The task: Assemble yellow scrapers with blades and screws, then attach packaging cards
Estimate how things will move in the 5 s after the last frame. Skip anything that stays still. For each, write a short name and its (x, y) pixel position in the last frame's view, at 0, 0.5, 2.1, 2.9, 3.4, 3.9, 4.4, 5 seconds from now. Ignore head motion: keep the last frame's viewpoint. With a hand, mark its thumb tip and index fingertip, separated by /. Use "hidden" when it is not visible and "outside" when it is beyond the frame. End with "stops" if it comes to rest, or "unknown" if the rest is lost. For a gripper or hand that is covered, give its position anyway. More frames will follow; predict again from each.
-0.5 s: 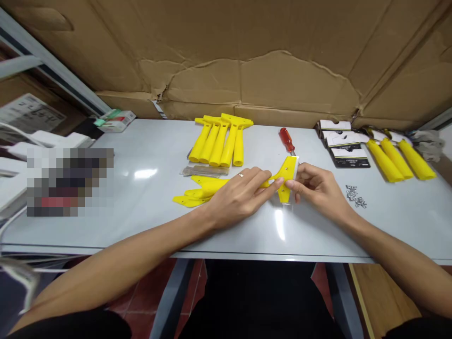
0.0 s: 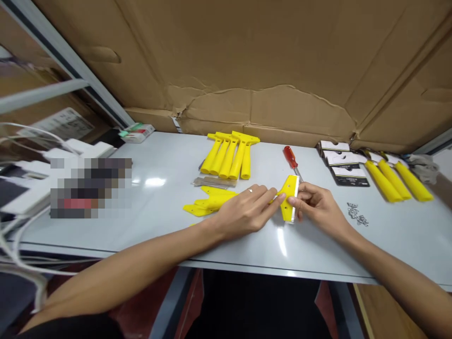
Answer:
yellow scraper with blade: (260, 198) (255, 195) (255, 194) (255, 194) (259, 201) (256, 197) (255, 181) (269, 180)
small metal screw: hidden hidden (328, 192) (305, 198) (290, 187) (285, 182) hidden hidden
left hand: (271, 204)/(283, 196) (265, 196)/(278, 190) (263, 196)/(278, 190) (266, 197)/(277, 192) (270, 206)/(285, 200) (270, 200)/(280, 195) (267, 183)/(273, 182) (292, 182)/(300, 179)
right hand: (284, 201)/(286, 202) (367, 197)/(365, 191) (338, 196)/(331, 186) (313, 209)/(305, 202) (295, 189)/(292, 186) (294, 189)/(285, 187) (288, 187)/(285, 182) (336, 169)/(328, 166)

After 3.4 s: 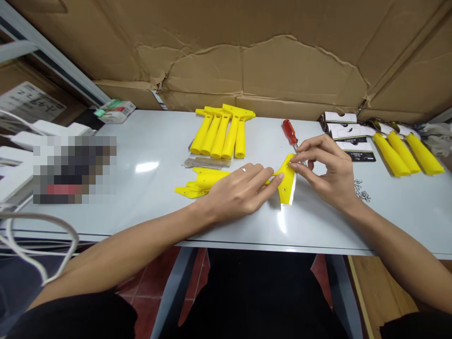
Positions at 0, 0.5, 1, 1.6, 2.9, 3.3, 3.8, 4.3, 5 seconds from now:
yellow scraper with blade: (256, 180) (253, 174) (251, 157) (270, 158) (237, 151) (233, 153) (238, 154) (273, 151) (268, 187)
small metal screw: hidden hidden hidden hidden hidden hidden hidden (347, 110) (298, 158)
left hand: (267, 184)/(283, 177) (266, 178)/(277, 173) (263, 160)/(269, 158) (292, 158)/(301, 153) (261, 153)/(270, 155) (253, 147)/(280, 143) (259, 145)/(275, 141) (320, 133)/(305, 130) (295, 168)/(296, 166)
right hand: (294, 165)/(292, 162) (293, 166)/(284, 163) (287, 163)/(284, 159) (343, 140)/(333, 139) (348, 181)/(348, 186) (340, 176)/(339, 177) (334, 173)/(336, 174) (355, 113)/(348, 106) (304, 165)/(300, 160)

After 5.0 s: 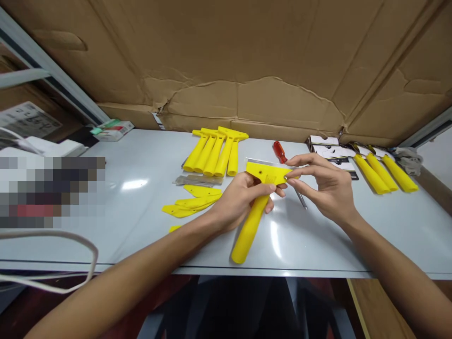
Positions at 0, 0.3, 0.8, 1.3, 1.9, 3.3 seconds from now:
yellow scraper with blade: (258, 205) (252, 204) (251, 207) (243, 187) (236, 197) (237, 197)
red-handled screwdriver: (288, 170) (288, 170) (288, 170) (287, 172) (323, 144) (334, 134)
small metal screw: (285, 177) (283, 181) (284, 186) (281, 194) (278, 201) (272, 196)
left hand: (282, 186)/(284, 184) (281, 192)/(280, 196) (292, 196)/(273, 199) (271, 187)/(277, 189) (267, 203)/(261, 204) (267, 201)/(264, 203)
right hand: (291, 184)/(287, 179) (290, 187)/(284, 182) (301, 184)/(297, 167) (285, 181)/(282, 155) (309, 162)/(348, 121) (295, 174)/(391, 83)

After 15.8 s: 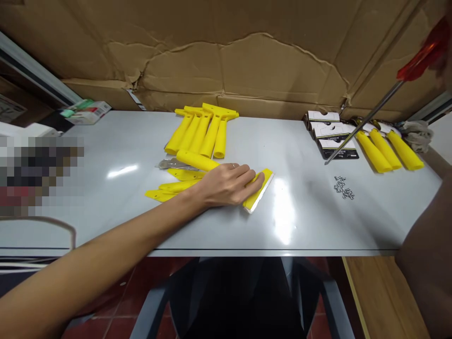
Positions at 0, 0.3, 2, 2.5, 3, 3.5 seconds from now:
yellow scraper with blade: (227, 175) (230, 178) (214, 171) (213, 174) (232, 181) (237, 179)
red-handled screwdriver: hidden (372, 100) hidden hidden (362, 92) (328, 107)
small metal screw: hidden hidden (332, 178) (308, 182) (291, 186) (271, 185)
left hand: (255, 177)/(261, 176) (258, 179)/(262, 179) (251, 168)/(248, 164) (248, 169)/(244, 166) (259, 182)/(269, 174) (273, 211)/(273, 168)

